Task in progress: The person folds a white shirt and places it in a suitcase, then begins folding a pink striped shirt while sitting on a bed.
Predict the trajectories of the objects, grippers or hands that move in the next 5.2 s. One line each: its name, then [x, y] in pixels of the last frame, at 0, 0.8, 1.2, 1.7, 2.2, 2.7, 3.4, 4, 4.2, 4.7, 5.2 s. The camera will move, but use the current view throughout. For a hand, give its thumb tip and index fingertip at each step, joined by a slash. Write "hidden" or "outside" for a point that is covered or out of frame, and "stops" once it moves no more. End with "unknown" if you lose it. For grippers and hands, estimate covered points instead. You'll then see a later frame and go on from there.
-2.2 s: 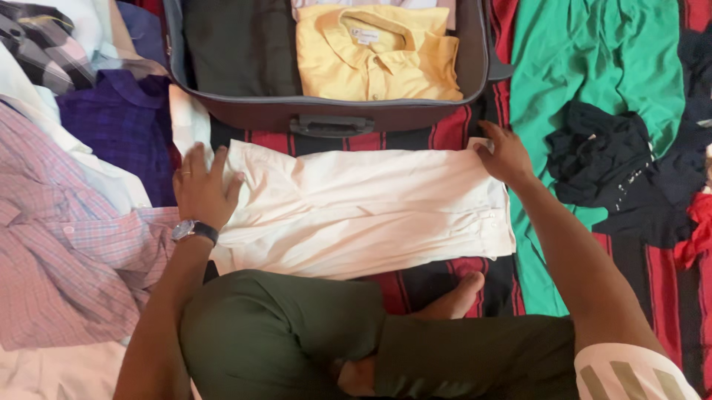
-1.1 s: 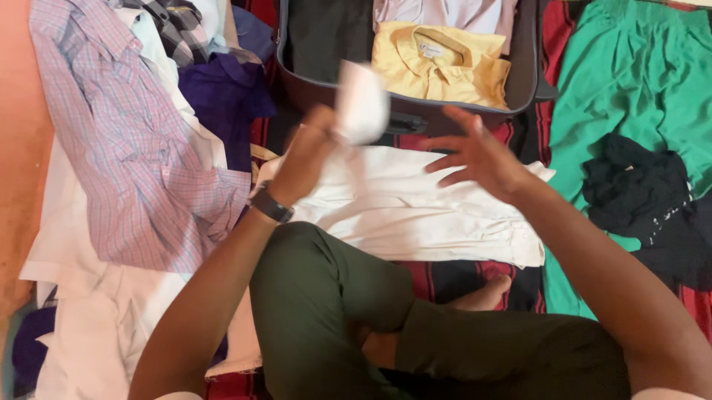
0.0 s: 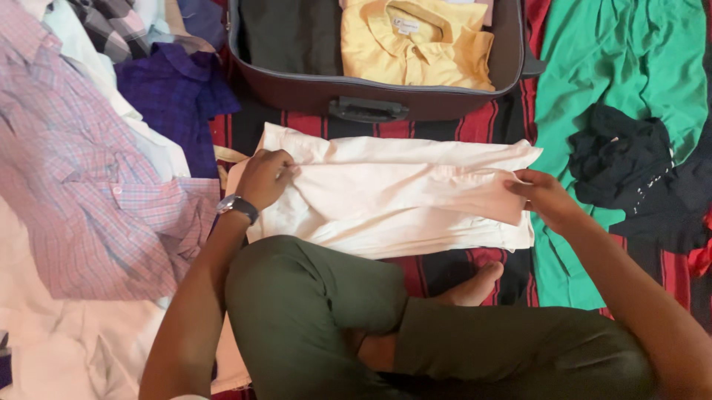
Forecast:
white shirt: [384, 194] [384, 197] [385, 195] [372, 189] [367, 185] [351, 178] [335, 175] [327, 179] [316, 193] [332, 190] [332, 186]
left hand: [296, 170]/[291, 167] [314, 225]/[324, 192] [376, 196]/[372, 171] [472, 253]/[474, 212] [413, 168]/[431, 166] [387, 172]/[397, 166] [365, 162]/[370, 159] [353, 171]/[331, 159] [358, 162]/[326, 147] [250, 195]/[216, 191] [253, 210]/[230, 210]
right hand: [508, 184]/[505, 179] [518, 201]/[535, 211] [505, 193]/[511, 216] [497, 199]/[498, 194] [431, 193]/[443, 180] [458, 164]/[462, 163] [392, 170]/[390, 149] [399, 178]/[414, 156] [359, 212]/[367, 173] [347, 228]/[360, 185] [349, 231]/[364, 184]

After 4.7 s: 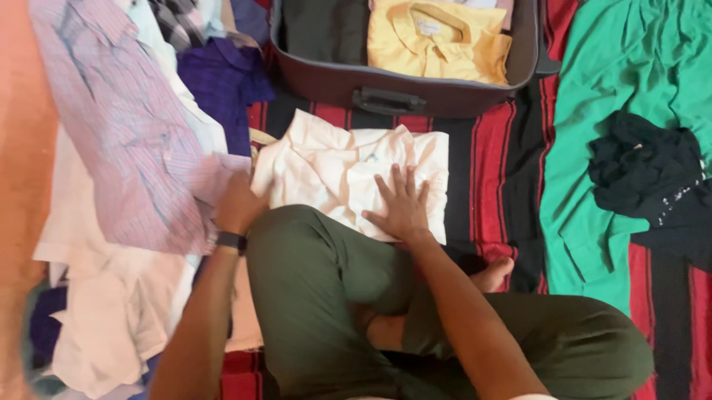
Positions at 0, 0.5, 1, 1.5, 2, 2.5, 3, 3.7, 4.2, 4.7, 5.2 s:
white shirt: [350, 178] [353, 177] [377, 176] [409, 167] [410, 174] [432, 175] [425, 178] [445, 160] [438, 81] outside outside
left hand: [277, 178]/[249, 174] [282, 197]/[262, 197] [356, 152]/[348, 148] [460, 171]/[446, 165] [392, 149]/[359, 138] [401, 180]/[392, 179] [401, 155]/[375, 134] [421, 141]/[434, 145] [405, 44]/[415, 46] outside [318, 13]/outside
right hand: [364, 215]/[379, 175] [367, 219]/[383, 175] [369, 214]/[385, 172] [425, 199]/[437, 185] [427, 193]/[437, 199] [470, 177]/[473, 167] [456, 182]/[481, 197] [477, 171]/[470, 162] [491, 101]/[493, 75] outside [357, 41]/outside

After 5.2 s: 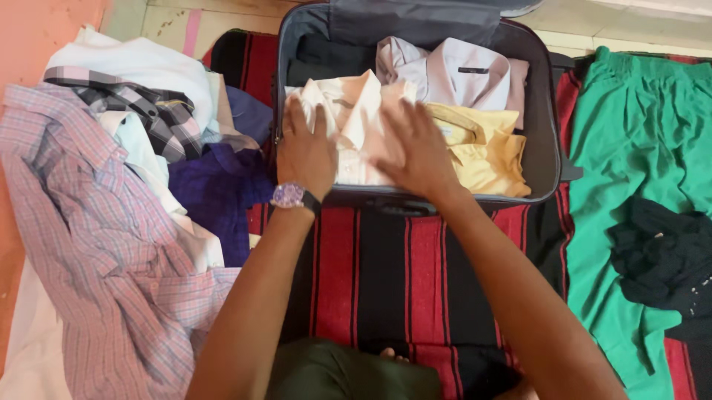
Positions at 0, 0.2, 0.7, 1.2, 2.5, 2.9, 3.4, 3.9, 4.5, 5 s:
white shirt: [354, 131] [349, 134] [345, 116] [358, 164] stops
pink striped shirt: [100, 250] [100, 250] [100, 250] [100, 250] [100, 250] [100, 250] [137, 259] [419, 327] [431, 357] [437, 364]
left hand: [334, 137]/[318, 99] [363, 178]/[339, 130] [358, 174]/[329, 132] [284, 351]/[282, 314] [257, 393]/[239, 362] [258, 392]/[245, 366] [170, 328]/[157, 325] [487, 389]/[494, 356] [388, 301]/[375, 293] [434, 329]/[441, 311]
right hand: [374, 159]/[387, 109] [369, 187]/[372, 136] [362, 179]/[364, 141] [411, 323]/[418, 332] [388, 377]/[380, 384] [382, 392]/[382, 386] outside/[390, 388] [479, 325]/[444, 324] [454, 341]/[436, 319] [464, 320]/[447, 322]

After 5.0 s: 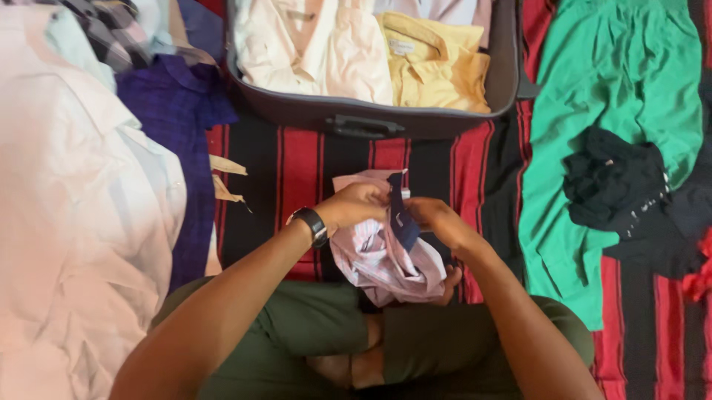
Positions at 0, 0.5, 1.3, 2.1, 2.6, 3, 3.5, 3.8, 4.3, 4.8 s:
pink striped shirt: [386, 244] [390, 234] [387, 194] [414, 301] [386, 117] [380, 122] [375, 125] [378, 130] [394, 129] [390, 114]
left hand: [387, 217]/[396, 205] [337, 254]/[338, 249] [330, 111]/[331, 113] [225, 240]/[258, 215] [285, 115]/[247, 76] [259, 151]/[232, 113] [276, 159]/[271, 145] [259, 104]/[283, 107] [222, 147]/[206, 125] [397, 208]/[396, 192]
right hand: [415, 211]/[400, 213] [422, 199]/[414, 191] [478, 161]/[466, 156] [642, 243]/[629, 234] [525, 136]/[527, 125] [492, 187]/[499, 156] [460, 183]/[484, 151] [454, 196]/[459, 193] [585, 150]/[582, 154] [415, 212]/[419, 202]

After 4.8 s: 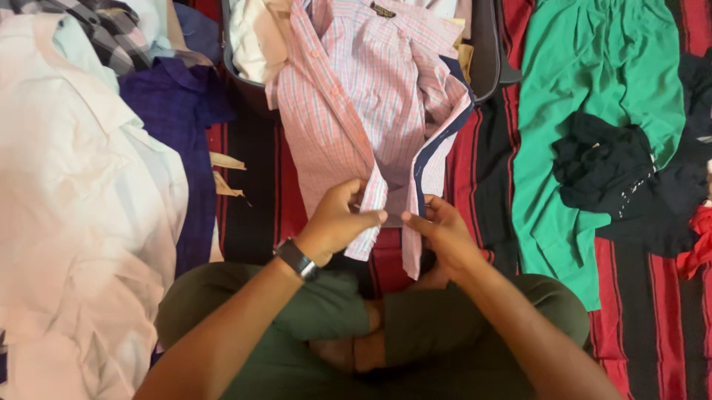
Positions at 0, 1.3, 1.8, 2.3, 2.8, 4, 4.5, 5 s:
pink striped shirt: [373, 117] [360, 133] stops
left hand: [384, 214]/[382, 196] [384, 214]/[378, 210] [369, 209]/[368, 186] [383, 226]/[385, 192] [373, 201]/[369, 202] [377, 205]/[374, 205] [378, 207]/[378, 210] [379, 207]/[378, 213]
right hand: [404, 215]/[407, 204] [386, 222]/[384, 206] [395, 205]/[399, 210] [386, 210]/[389, 215] [393, 208]/[403, 211] [385, 215]/[388, 218] [391, 217]/[390, 213] [387, 216]/[386, 210]

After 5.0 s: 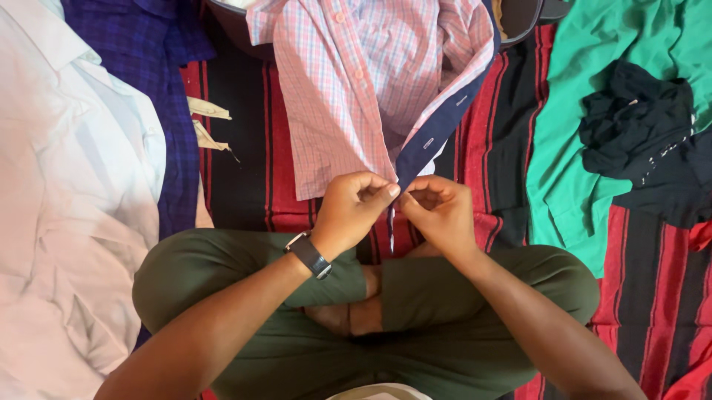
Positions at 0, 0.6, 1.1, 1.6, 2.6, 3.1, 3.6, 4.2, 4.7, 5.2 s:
left hand: [396, 189]/[394, 193] [398, 183]/[394, 191] [400, 179]/[394, 174] [405, 199]/[404, 193] [395, 177]/[397, 180] [395, 178]/[391, 181] [389, 178]/[393, 183] [388, 177]/[386, 182] [391, 179]/[393, 184] [382, 177]/[391, 189]
right hand: [403, 196]/[402, 188] [399, 192]/[400, 191] [408, 188]/[405, 185] [429, 161]/[426, 162] [414, 177]/[415, 179] [409, 182]/[429, 187] [400, 186]/[409, 184] [412, 192]/[402, 183] [406, 187]/[405, 181] [392, 191]/[396, 180]

